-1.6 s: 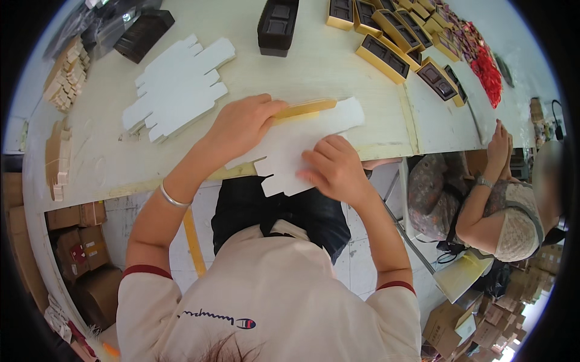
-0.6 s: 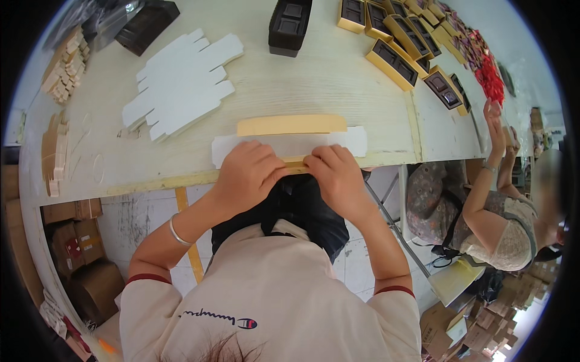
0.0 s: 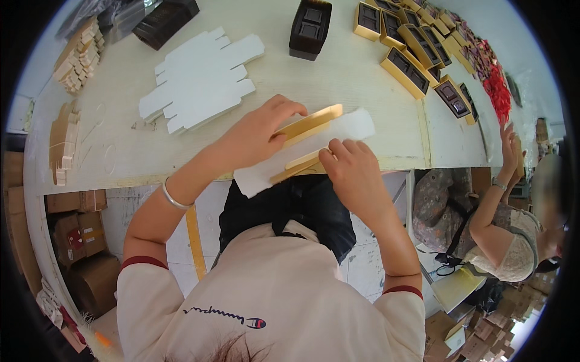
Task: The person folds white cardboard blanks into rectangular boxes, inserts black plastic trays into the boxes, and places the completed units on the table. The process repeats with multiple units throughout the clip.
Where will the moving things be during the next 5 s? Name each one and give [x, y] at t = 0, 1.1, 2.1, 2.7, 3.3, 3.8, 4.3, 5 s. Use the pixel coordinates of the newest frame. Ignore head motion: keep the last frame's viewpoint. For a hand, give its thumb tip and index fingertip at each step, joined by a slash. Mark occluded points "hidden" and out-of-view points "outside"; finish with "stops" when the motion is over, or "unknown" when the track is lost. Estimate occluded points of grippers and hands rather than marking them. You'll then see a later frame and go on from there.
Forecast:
white and gold cardboard box blank: [304, 148] [299, 138] [301, 129] [307, 129] [308, 143] [303, 141] [302, 131] [303, 125]
left hand: [281, 137]/[299, 120] [298, 175]/[297, 167] [296, 162]/[296, 153] [296, 175]/[290, 167] [280, 153]/[304, 122] [283, 182]/[291, 168] [302, 169]/[300, 166] [300, 152]/[299, 139]
right hand: [331, 169]/[328, 168] [313, 187]/[306, 168] [299, 173]/[305, 162] [307, 177]/[305, 169] [334, 170]/[344, 160] [324, 181]/[321, 165] [320, 180]/[317, 164] [309, 164]/[313, 146]

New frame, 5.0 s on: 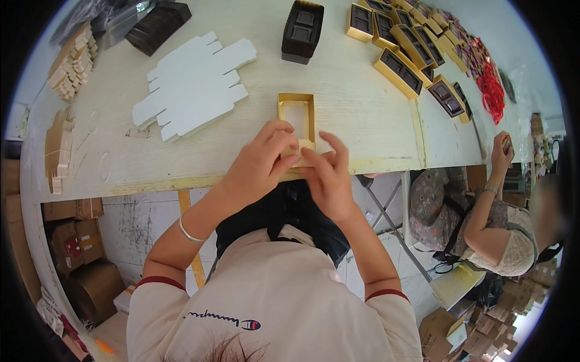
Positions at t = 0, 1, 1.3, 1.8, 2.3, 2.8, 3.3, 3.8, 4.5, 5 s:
white and gold cardboard box blank: [296, 129] [276, 160] [291, 145] [291, 138] [309, 156] [297, 142] [290, 138] [278, 141] [269, 148] [383, 22]
black plastic tray: [304, 24] [304, 24] [307, 25] [344, 26] [317, 134] [292, 138] [286, 133] [277, 137] [270, 145] [385, 20]
left hand: [294, 155]/[293, 143] [273, 179]/[290, 128] [289, 174]/[284, 121] [281, 163]/[272, 116] [282, 167]/[288, 117] [291, 175]/[293, 116] [285, 169]/[303, 125] [271, 173]/[297, 133] [278, 159]/[279, 121] [210, 133]/[196, 104]
right hand: [303, 168]/[307, 149] [322, 181]/[302, 175] [319, 57]/[315, 45] [361, 35]/[351, 41] [357, 131]/[345, 133] [321, 168]/[307, 140] [316, 161]/[295, 141] [309, 171]/[289, 152] [277, 184]/[288, 147] [388, 43]/[402, 14]

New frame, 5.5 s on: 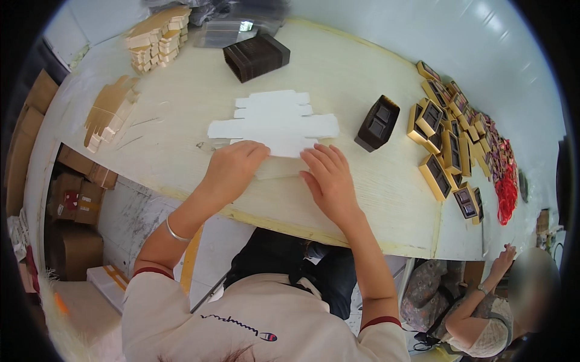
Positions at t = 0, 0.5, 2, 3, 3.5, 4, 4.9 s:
white and gold cardboard box blank: [273, 125] [357, 215] [353, 224] [359, 217] [361, 214] [355, 209] [358, 202]
left hand: [261, 166]/[266, 156] [326, 243]/[334, 237] [340, 203]/[357, 197] [341, 232]/[338, 218] [339, 235]/[347, 224] [342, 234]/[340, 228] [349, 222]/[351, 216]
right hand: [307, 179]/[305, 160] [367, 256]/[374, 253] [356, 251]/[362, 240] [345, 241]/[350, 232] [349, 241]/[356, 239] [350, 255]/[353, 232] [347, 233]/[356, 223]

